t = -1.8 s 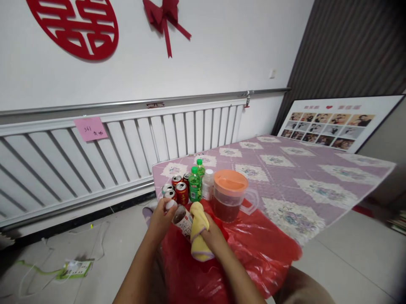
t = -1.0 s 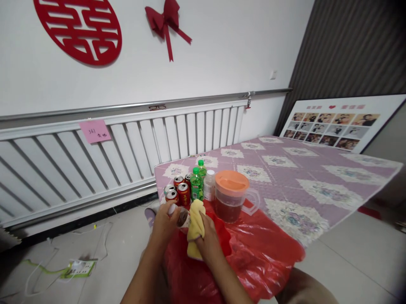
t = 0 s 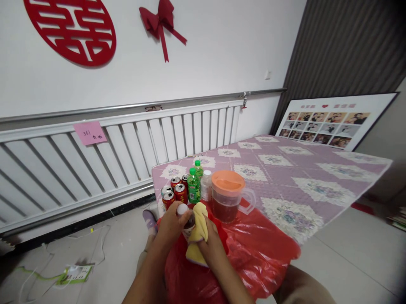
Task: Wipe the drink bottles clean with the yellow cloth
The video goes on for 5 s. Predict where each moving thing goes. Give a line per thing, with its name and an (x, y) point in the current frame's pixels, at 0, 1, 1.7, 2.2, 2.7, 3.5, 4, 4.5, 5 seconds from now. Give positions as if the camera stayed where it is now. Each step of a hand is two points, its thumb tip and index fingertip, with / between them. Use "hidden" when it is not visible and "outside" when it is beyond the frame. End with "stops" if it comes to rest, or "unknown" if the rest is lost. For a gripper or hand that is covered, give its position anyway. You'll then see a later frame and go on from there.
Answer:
yellow cloth: (199, 232) (200, 227) (200, 225) (200, 232) (194, 243) (204, 239) (204, 236) (241, 238) (247, 245)
left hand: (189, 210)/(186, 209) (195, 214)/(192, 207) (196, 213)/(191, 209) (195, 214)/(190, 208) (192, 207)/(189, 203) (185, 201)/(184, 200) (182, 202)/(182, 199) (187, 205)/(186, 201) (192, 213)/(190, 207)
right hand: (199, 235)/(201, 213) (200, 236)/(203, 211) (199, 235)/(201, 211) (204, 242)/(202, 217) (194, 261)/(181, 238) (209, 241)/(200, 224) (209, 236)/(200, 215) (249, 250)/(235, 224) (235, 228)/(227, 224)

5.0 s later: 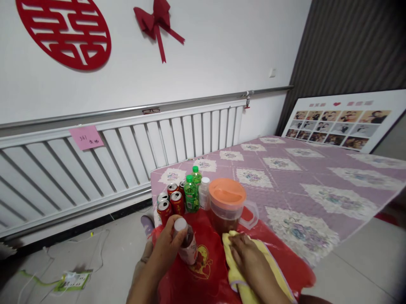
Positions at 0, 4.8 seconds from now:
white-labelled bottle of brown tea: (187, 243) (232, 169)
empty clear plastic bottle: (205, 193) (206, 183)
yellow cloth: (247, 266) (230, 233)
left hand: (185, 228)/(183, 221) (208, 248)/(207, 239)
right hand: (234, 245)/(226, 239) (202, 175)/(204, 171)

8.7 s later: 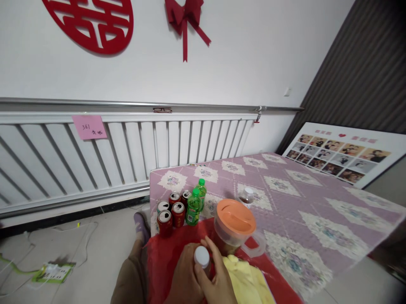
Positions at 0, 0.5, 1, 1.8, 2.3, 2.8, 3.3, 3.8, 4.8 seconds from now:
white bottle cap: (202, 255) (202, 255) (201, 255) (202, 254) (202, 255) (203, 254) (244, 291) (256, 288) (275, 283)
right hand: (200, 263)/(203, 239) (203, 259)/(211, 239) (199, 263)/(208, 242) (200, 262)/(202, 248) (199, 261)/(202, 246) (200, 261)/(203, 245) (242, 298)/(240, 277) unknown

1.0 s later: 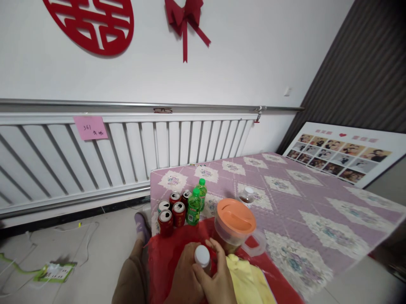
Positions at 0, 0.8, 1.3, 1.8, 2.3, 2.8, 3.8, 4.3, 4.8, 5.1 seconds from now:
white bottle cap: (202, 254) (202, 253) (202, 253) (204, 253) (244, 289) (256, 286) (275, 281) stops
yellow cloth: (249, 281) (249, 281) (249, 281) (249, 281) (249, 281) (249, 281) (249, 281) (244, 293) (252, 294) (253, 290)
left hand: (209, 259)/(209, 253) (207, 260)/(207, 253) (211, 263)/(212, 255) (211, 265)/(211, 253) (210, 271)/(203, 249) (200, 264)/(194, 252) (205, 270)/(196, 250) (205, 271)/(197, 248) (206, 269)/(199, 248) (206, 271)/(201, 248)
right hand: (199, 261)/(209, 241) (200, 260)/(203, 247) (200, 260)/(202, 245) (200, 260)/(203, 244) (242, 297)/(240, 276) unknown

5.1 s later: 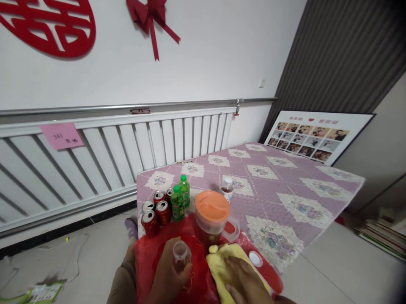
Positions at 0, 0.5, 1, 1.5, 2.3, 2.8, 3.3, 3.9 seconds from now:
empty clear plastic bottle: (181, 257) (182, 257) (175, 252) (176, 251) (180, 251) (180, 250) (179, 250) (177, 248)
clear pitcher with orange lid: (211, 217) (211, 217) (211, 217) (211, 217) (211, 216) (204, 211) (204, 223) (206, 247)
left hand: (186, 261)/(182, 240) (186, 268)/(181, 240) (178, 260)/(176, 237) (179, 258)/(176, 237) (180, 261)/(177, 236) (180, 266)/(177, 236) (180, 261)/(177, 236) (181, 259)/(176, 235)
right hand: (231, 285)/(222, 262) (218, 259)/(215, 262) (218, 259)/(216, 260) (217, 258)/(215, 257) (233, 221)/(230, 227) (221, 204)/(226, 218) unknown

